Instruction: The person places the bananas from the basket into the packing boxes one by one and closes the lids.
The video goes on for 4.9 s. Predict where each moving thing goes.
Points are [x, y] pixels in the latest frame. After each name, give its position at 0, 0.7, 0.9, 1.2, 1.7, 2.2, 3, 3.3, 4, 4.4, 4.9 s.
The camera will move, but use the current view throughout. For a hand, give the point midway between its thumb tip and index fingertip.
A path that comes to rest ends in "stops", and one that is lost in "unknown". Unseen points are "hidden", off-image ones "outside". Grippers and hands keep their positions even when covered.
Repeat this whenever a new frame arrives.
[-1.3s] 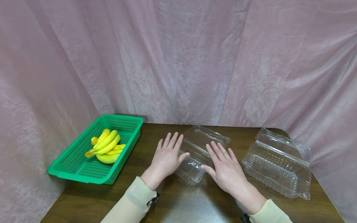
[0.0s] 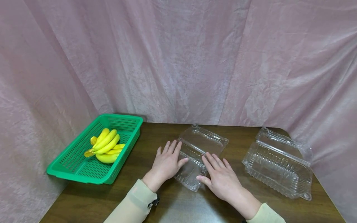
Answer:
right hand: [198, 166] [202, 164] [204, 163] [205, 161] [206, 159] [207, 155] [207, 153] [205, 157] [204, 159] stops

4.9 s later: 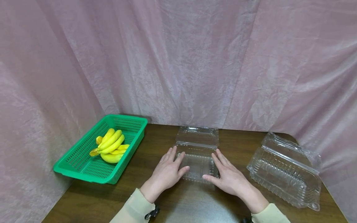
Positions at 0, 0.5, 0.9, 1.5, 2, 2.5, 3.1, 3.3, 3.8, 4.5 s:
left hand: [184, 159] [182, 157] [179, 155] [174, 153] [169, 150] [164, 148] [158, 144] [156, 143] [149, 141] [138, 139]

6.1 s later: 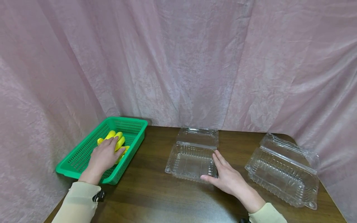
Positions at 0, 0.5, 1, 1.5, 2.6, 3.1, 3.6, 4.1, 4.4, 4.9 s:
bunch of yellow bananas: [111, 142] [111, 142] [112, 142] [110, 141] [115, 141] [115, 143] [119, 146] [119, 147] [117, 148] [115, 150]
left hand: [121, 142] [121, 144] [121, 144] [120, 148] [116, 144] [115, 146] [118, 146] [118, 148] stops

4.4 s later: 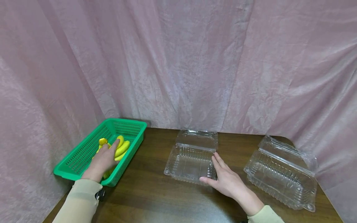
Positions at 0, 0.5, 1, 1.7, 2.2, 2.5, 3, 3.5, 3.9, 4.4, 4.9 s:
bunch of yellow bananas: [117, 149] [114, 151] [113, 146] [117, 140] [123, 135] [129, 134] [141, 132] [156, 136] [169, 140] [179, 144] [188, 150]
left hand: [118, 150] [117, 151] [114, 147] [117, 142] [123, 137] [128, 136] [141, 136] [155, 139] [167, 144] [177, 149] [185, 154]

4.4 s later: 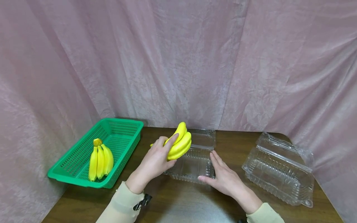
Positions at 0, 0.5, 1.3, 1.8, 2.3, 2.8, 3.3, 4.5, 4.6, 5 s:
bunch of yellow bananas: [177, 143] [186, 150] [193, 157] [193, 162] [193, 166] [193, 166] [192, 166] stops
left hand: [175, 148] [183, 153] [188, 161] [187, 160] [194, 162] [193, 162] [193, 161] [181, 146] [180, 145] [176, 142]

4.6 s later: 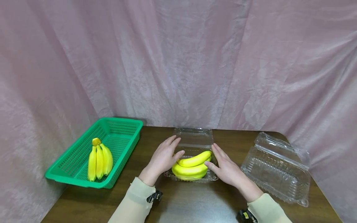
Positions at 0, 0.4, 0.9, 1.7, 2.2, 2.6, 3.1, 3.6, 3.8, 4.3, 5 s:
left hand: [180, 145] [176, 142] [176, 140] [176, 141] [176, 141] [176, 140] [175, 139] [174, 136] [173, 135] [173, 132] [170, 133]
right hand: [207, 152] [208, 148] [208, 144] unknown

